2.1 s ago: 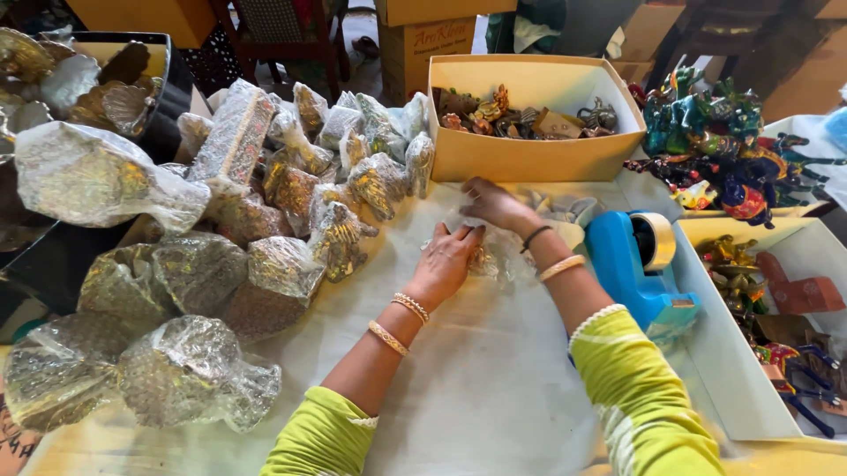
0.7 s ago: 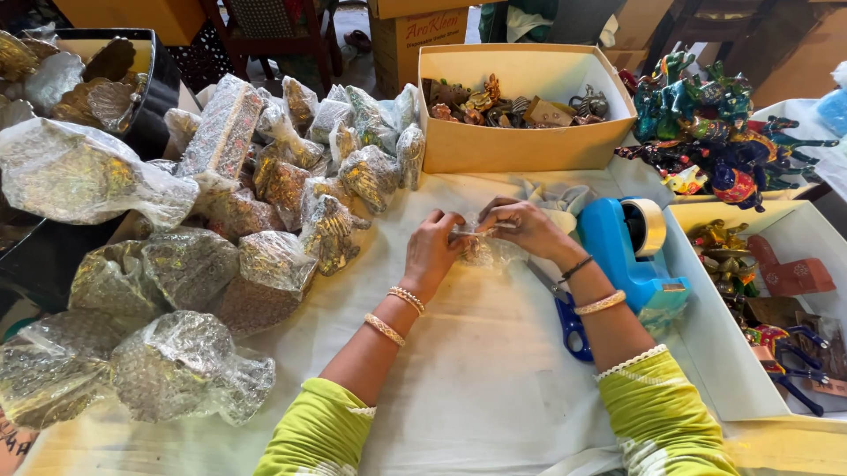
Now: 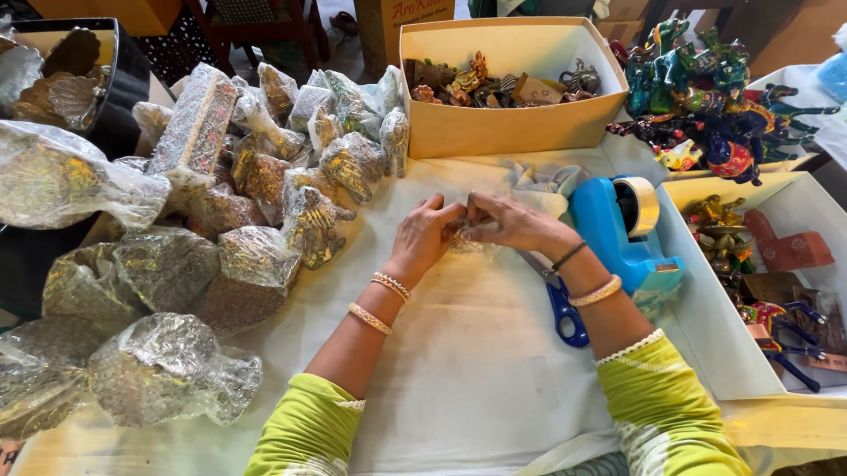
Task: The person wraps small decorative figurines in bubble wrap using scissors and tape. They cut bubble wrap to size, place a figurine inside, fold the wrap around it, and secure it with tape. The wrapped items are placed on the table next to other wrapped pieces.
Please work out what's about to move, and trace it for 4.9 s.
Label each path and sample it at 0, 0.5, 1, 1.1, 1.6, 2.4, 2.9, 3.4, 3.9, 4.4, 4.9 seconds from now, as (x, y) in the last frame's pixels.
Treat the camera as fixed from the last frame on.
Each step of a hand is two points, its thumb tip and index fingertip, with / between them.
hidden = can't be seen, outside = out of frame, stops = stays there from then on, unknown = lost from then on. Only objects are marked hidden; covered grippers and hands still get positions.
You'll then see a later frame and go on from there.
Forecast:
small figurine in bubble wrap: (463, 237) (455, 226) (472, 227) (471, 226) (469, 229) (474, 216) (469, 225) (473, 223) (464, 226) (444, 229) (458, 231)
left hand: (452, 227)/(462, 212) (449, 228)/(455, 214) (465, 234)/(463, 215) (465, 234)/(464, 216) (466, 232)/(473, 220) (465, 236)/(467, 224) (465, 237)/(471, 217) (467, 235)/(478, 215) (468, 238)/(467, 202) (430, 206)/(441, 192) (451, 235)/(470, 213)
right hand: (467, 237)/(477, 219) (468, 245)/(463, 235) (477, 223)/(474, 218) (475, 225)/(474, 213) (468, 223)/(475, 206) (496, 202)/(499, 180) (476, 222)/(474, 214) (471, 222)/(485, 199) (471, 220)/(470, 199) (458, 218)/(458, 204) (473, 216)/(463, 199)

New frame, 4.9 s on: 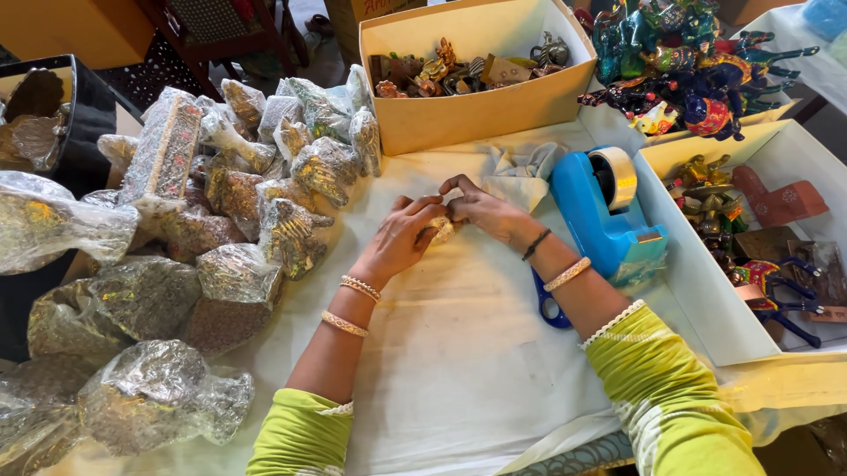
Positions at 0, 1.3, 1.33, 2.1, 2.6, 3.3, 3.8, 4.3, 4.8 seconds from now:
small figurine in bubble wrap: (438, 229) (440, 226) (440, 226) (432, 244) (430, 250) (433, 252) (437, 255) (438, 257) (448, 254)
left hand: (429, 234)/(445, 210) (435, 232)/(438, 194) (434, 232)/(437, 193) (437, 238)/(432, 189) (441, 236)/(436, 191) (436, 225)/(431, 203) (433, 230)/(424, 185) (437, 242)/(425, 220) (451, 241)/(445, 224)
right hand: (453, 212)/(441, 195) (450, 219)/(446, 213) (450, 218)/(445, 211) (445, 216)/(439, 192) (442, 220)/(439, 202) (446, 231)/(435, 219) (440, 237)/(434, 222) (441, 236)/(435, 220) (482, 180)/(480, 158)

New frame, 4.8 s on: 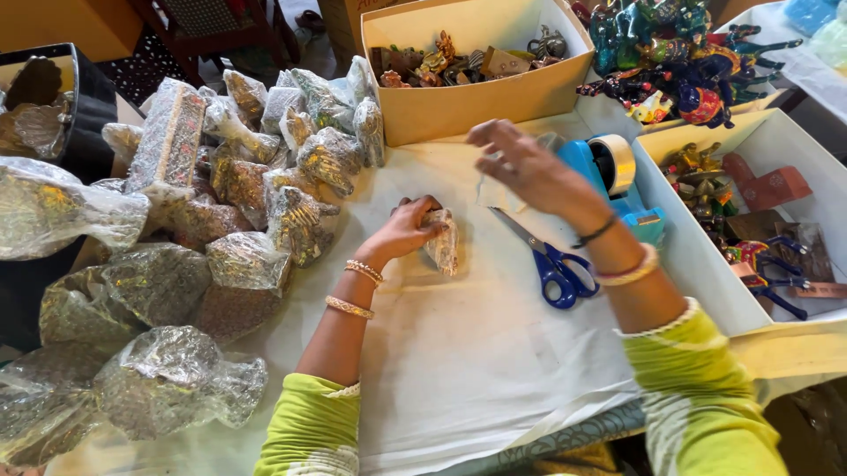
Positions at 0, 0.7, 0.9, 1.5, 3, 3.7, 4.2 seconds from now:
strip of clear tape: hidden hidden (636, 189) (648, 172) (453, 204) (451, 202) hidden
left hand: (445, 229)/(438, 213) (443, 213)/(439, 199) (443, 214)/(438, 199) (441, 213)/(435, 199) (442, 217)/(437, 198) (447, 206)/(440, 203) (444, 201)/(437, 203)
right hand: (475, 166)/(473, 145) (640, 189)/(647, 187) (640, 191)/(645, 184) (670, 183)/(662, 182) (454, 208)/(458, 200) (454, 203)/(452, 174) (453, 215)/(449, 197)

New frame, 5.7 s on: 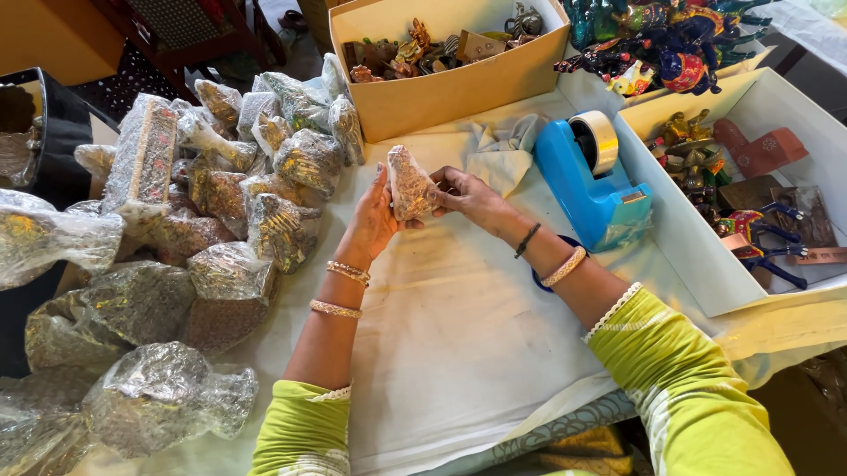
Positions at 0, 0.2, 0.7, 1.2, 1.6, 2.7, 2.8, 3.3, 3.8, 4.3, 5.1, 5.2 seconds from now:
small figurine in bubble wrap: (410, 185) (411, 182) (399, 178) (364, 164) (214, 148) (221, 194) (224, 196) (226, 209) (198, 216) stops
left hand: (377, 168)/(417, 176) (417, 195)/(422, 185) (411, 194)/(407, 182) (373, 184)/(361, 169) (243, 159)/(229, 161) (250, 200)/(193, 201) (247, 199)/(186, 202) (196, 200)/(162, 178) (261, 165)/(255, 158) (412, 194)/(406, 186) (398, 205)/(397, 189) (397, 207)/(396, 191)
right hand: (430, 191)/(424, 187) (432, 191)/(426, 187) (436, 183)/(427, 181) (428, 192)/(423, 189) (429, 194)/(425, 190) (426, 199)/(425, 193) (426, 198)/(425, 192) (425, 200)/(425, 192) (427, 201)/(428, 191) (467, 199)/(458, 182) (474, 6)/outside (469, 31)/(486, 5)

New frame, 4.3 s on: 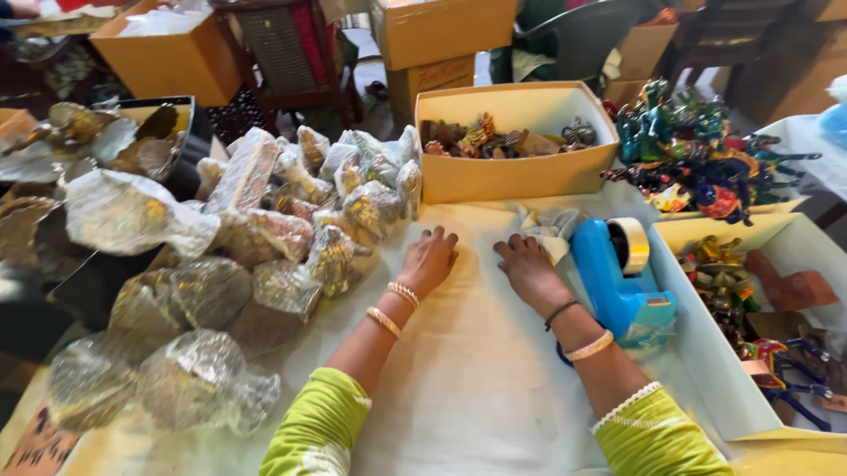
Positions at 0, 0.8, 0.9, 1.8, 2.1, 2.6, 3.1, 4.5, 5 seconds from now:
copper figurine on a rectangular base: (535, 144) (535, 144) (535, 144) (554, 120) (538, 113) (445, 211) (433, 234) (413, 234) (407, 229)
white wiping cloth: (548, 231) (548, 231) (548, 231) (548, 231) (548, 231) (548, 231) (533, 226) (423, 260) (432, 253)
left hand: (454, 253)/(451, 245) (440, 260)/(442, 246) (438, 261)/(440, 248) (436, 261)/(436, 248) (444, 248)/(438, 243) (401, 201)/(416, 197) (406, 206)/(415, 214) (396, 202)/(402, 216) (371, 206)/(383, 205)
right hand: (502, 266)/(497, 250) (535, 112)/(548, 98) (527, 129)/(546, 112) (574, 96)/(565, 102) (566, 94)/(546, 99) (471, 206)/(460, 197) (528, 224)/(528, 214) (420, 229)/(420, 247) (439, 223)/(416, 225)

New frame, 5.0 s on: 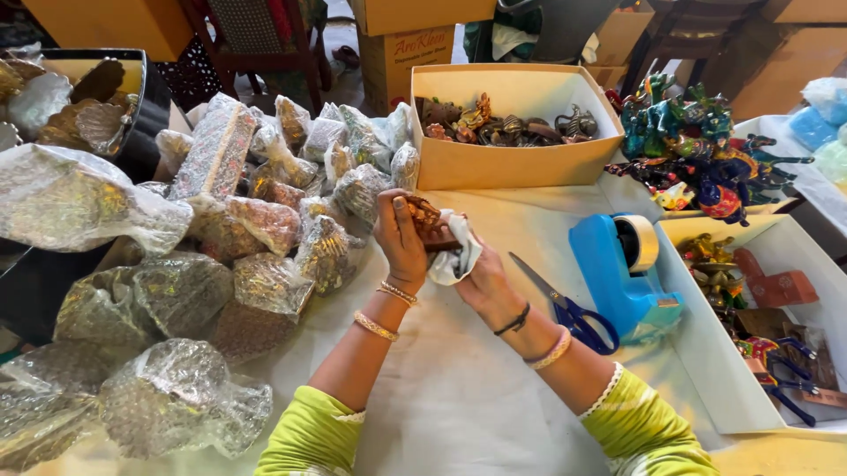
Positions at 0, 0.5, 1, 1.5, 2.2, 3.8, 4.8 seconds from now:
copper figurine on a rectangular base: (430, 225) (448, 221) (443, 220) (433, 226) (458, 220) hidden hidden
white wiping cloth: (455, 251) (472, 249) (463, 253) (533, 211) (557, 223) hidden hidden
left hand: (401, 200)/(410, 199) (415, 210)/(428, 207) (415, 205)/(427, 205) (403, 195)/(413, 208) (459, 232)/(435, 196) outside outside
right hand: (464, 220)/(439, 221) (486, 215)/(461, 212) (462, 215)/(457, 207) (517, 226)/(541, 205) (470, 242)/(477, 219) unknown

